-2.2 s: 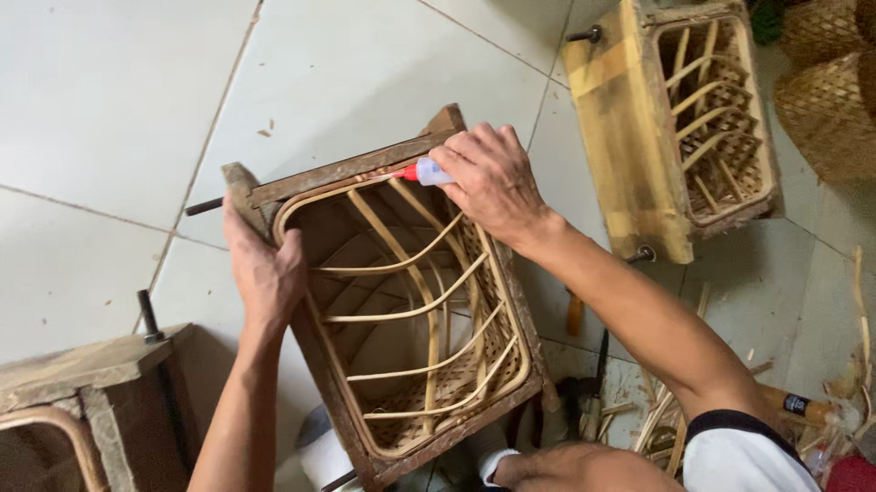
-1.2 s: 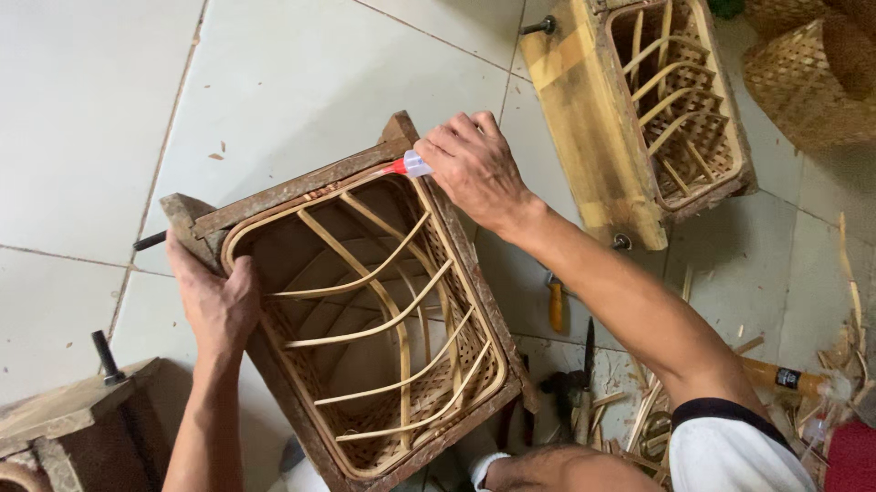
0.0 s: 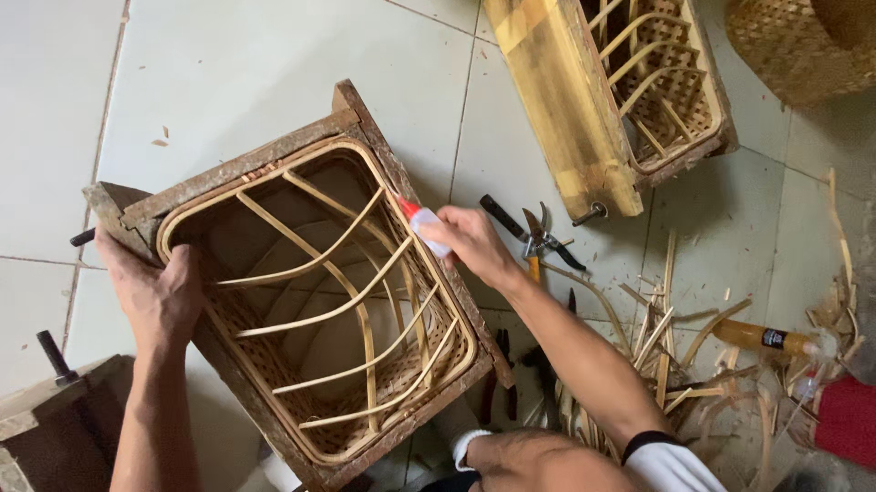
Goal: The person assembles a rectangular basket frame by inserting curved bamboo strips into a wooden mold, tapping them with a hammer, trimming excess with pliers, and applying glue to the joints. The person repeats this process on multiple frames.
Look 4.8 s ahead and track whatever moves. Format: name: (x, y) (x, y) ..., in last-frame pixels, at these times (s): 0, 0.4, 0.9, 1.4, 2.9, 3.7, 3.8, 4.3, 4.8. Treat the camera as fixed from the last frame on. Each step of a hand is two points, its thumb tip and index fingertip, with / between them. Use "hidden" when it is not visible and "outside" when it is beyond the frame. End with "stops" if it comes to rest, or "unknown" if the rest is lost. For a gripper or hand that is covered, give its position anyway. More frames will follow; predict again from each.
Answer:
small white glue bottle with red nozzle: (428, 228) (447, 267) (469, 311) (489, 343) (494, 364) (484, 367) (467, 374) (443, 383) (423, 391)
brown wooden mold with basket and bamboo ribs: (320, 295) (315, 291) (311, 290) (306, 287) (303, 266) (312, 257) (310, 255) (323, 252) (327, 248)
left hand: (177, 242)/(113, 200) (180, 241)/(107, 193) (176, 250)/(124, 199) (176, 250)/(128, 200) (243, 420)/(206, 385) (308, 455)/(278, 407) (310, 449)/(280, 404) (308, 429)/(287, 391) (307, 429)/(279, 385)
right hand: (420, 228)/(424, 238) (442, 266)/(442, 273) (468, 314)/(467, 318) (487, 343)/(484, 345) (507, 373)/(496, 348) (495, 375)/(484, 350) (481, 383)/(470, 357) (461, 392)/(443, 367) (439, 401)/(421, 377)

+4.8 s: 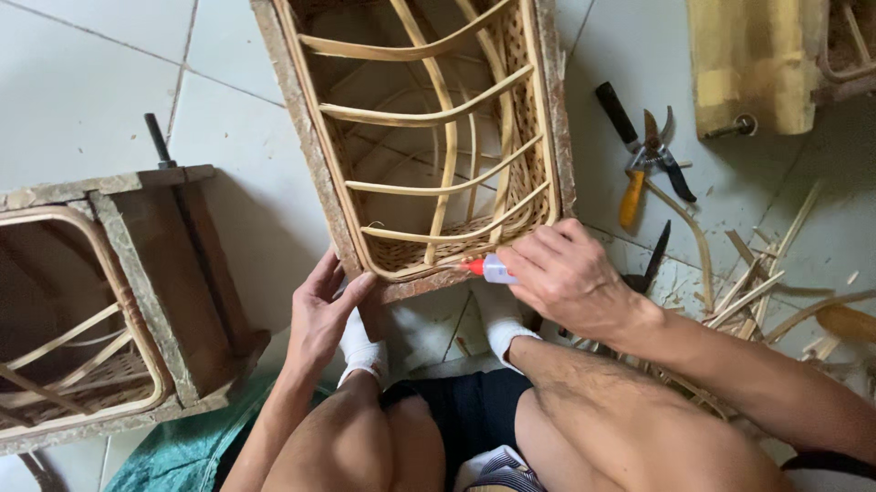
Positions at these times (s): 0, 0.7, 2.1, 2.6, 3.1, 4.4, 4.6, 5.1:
small white glue bottle with red nozzle: (498, 269) (447, 248) (338, 137) (322, 58) (305, 68) outside outside outside
brown wooden mold with basket and bamboo ribs: (422, 102) (427, 89) (440, 101) (444, 107) (446, 115) (445, 132) stops
right hand: (512, 285)/(501, 253) (469, 251)/(450, 223) (337, 118)/(321, 111) (317, 28)/(304, 27) (295, 33)/(284, 28) outside outside outside

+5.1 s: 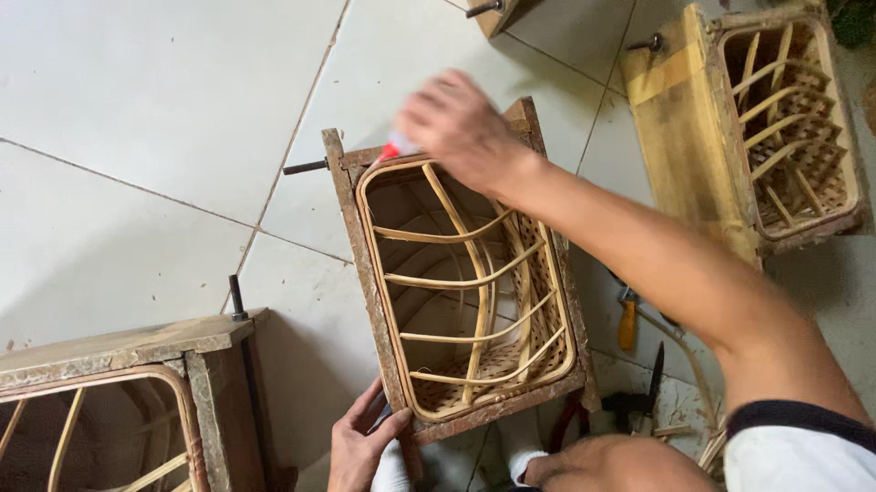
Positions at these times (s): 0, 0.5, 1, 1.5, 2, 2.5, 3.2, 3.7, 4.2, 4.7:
small white glue bottle with red nozzle: (402, 144) (434, 161) (461, 160) (500, 158) (466, 160) (534, 150) (567, 195) (561, 226) (567, 271) (579, 324)
brown wooden mold with basket and bamboo ribs: (463, 283) (463, 283) (459, 284) (448, 285) (449, 285) (441, 285) (431, 283) (424, 283) (421, 279) (425, 276)
left hand: (405, 414)/(384, 377) (404, 413)/(384, 378) (398, 417)/(381, 380) (391, 417)/(371, 386) (392, 417)/(374, 381) (386, 418)/(369, 387) (381, 419)/(366, 386) stops
right hand: (395, 122)/(400, 113) (433, 149)/(431, 138) (466, 155)/(466, 140) (506, 150)/(504, 135) (467, 154)/(471, 139) (534, 150)/(537, 126) (556, 212)/(558, 194) (557, 219)/(548, 234) (565, 266)/(554, 277) (582, 321)/(566, 325)

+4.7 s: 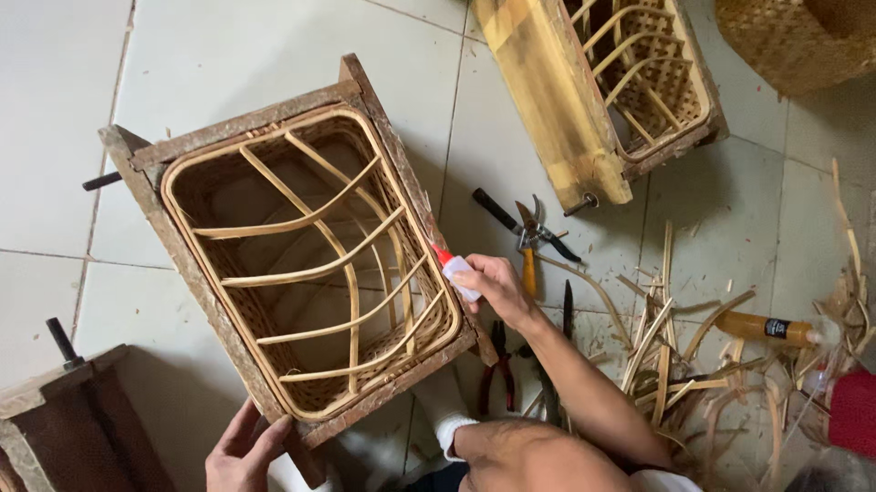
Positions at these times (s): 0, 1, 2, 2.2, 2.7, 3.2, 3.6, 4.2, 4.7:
small white glue bottle with red nozzle: (460, 275) (481, 335) (482, 342) (483, 344) (455, 356) (421, 368) (402, 376) (342, 349) (276, 342)
brown wooden mold with basket and bamboo ribs: (311, 261) (299, 256) (298, 250) (300, 250) (310, 246) (315, 243) (321, 240) stops
left hand: (283, 422)/(263, 392) (275, 423)/(259, 393) (317, 432)/(287, 393) (317, 431)/(287, 392) (321, 427)/(282, 379) (312, 413)/(281, 370) (316, 412)/(278, 367) (286, 397)/(271, 366) (287, 390)/(271, 362)
right hand: (458, 271)/(451, 279) (482, 337)/(478, 346) (499, 353)/(487, 326) (496, 356)/(485, 328) (475, 368)/(459, 340) (443, 373)/(424, 352) (425, 382)/(405, 361) (362, 340)/(333, 325) (286, 323)/(258, 321)

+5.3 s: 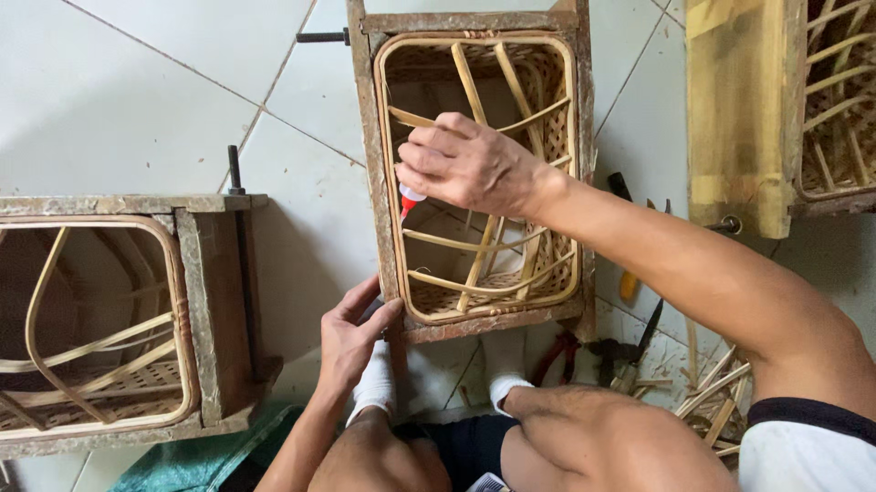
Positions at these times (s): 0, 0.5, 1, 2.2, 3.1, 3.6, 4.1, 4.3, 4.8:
small white glue bottle with red nozzle: (412, 193) (401, 113) (385, 99) outside (470, 26) (546, 36) (574, 42) (600, 48) (608, 57)
brown wooden mold with basket and bamboo ribs: (479, 178) (478, 179) (473, 178) (474, 185) (477, 194) (475, 201) stops
left hand: (396, 305)/(384, 274) (395, 307)/(385, 277) (396, 309)/(384, 280) (394, 324)/(382, 284) (390, 327)/(378, 295) (382, 333)/(372, 301) (379, 327)/(376, 292) stops
right hand: (415, 172)/(404, 167) (388, 98)/(382, 88) (384, 85)/(370, 78) outside (472, 40)/(475, 15) (535, 61)/(545, 26) (567, 62)/(574, 35) (591, 68)/(597, 40) (599, 83)/(608, 56)

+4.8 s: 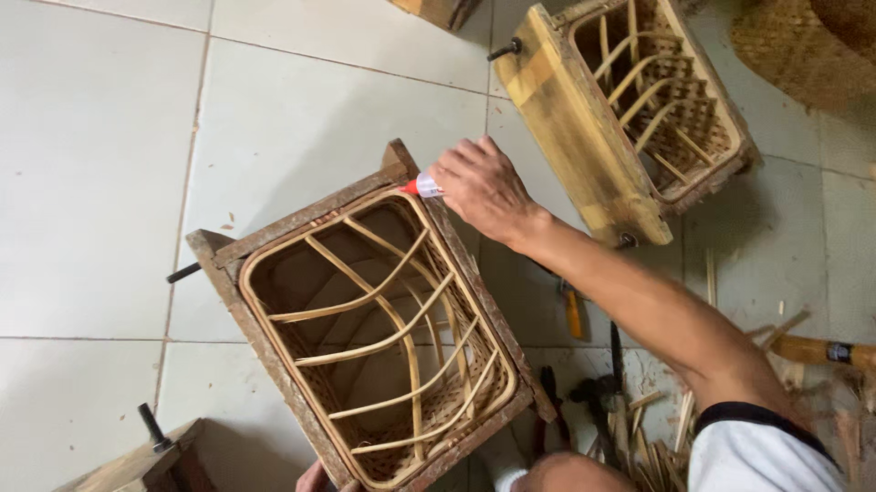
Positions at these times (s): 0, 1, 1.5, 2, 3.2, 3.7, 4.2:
small white glue bottle with red nozzle: (427, 184) (489, 287) (517, 334) (564, 417) (662, 311) stops
brown wooden mold with basket and bamboo ribs: (379, 336) (375, 334) (381, 338) (403, 341) (403, 341) (399, 329) (398, 329)
dark weathered wooden mold with basket and bamboo ribs: (144, 470) (144, 470) (144, 470) (144, 470) outside outside outside
left hand: (360, 466)/(351, 426) (343, 480)/(322, 447) (334, 480)/(317, 449) outside outside outside (189, 273)/(127, 230)
right hand: (440, 190)/(434, 170) (480, 287)/(471, 294) (509, 336)/(504, 337) (540, 424)/(544, 409) (587, 352)/(597, 344) (540, 427)/(542, 406) (558, 452)/(559, 421)

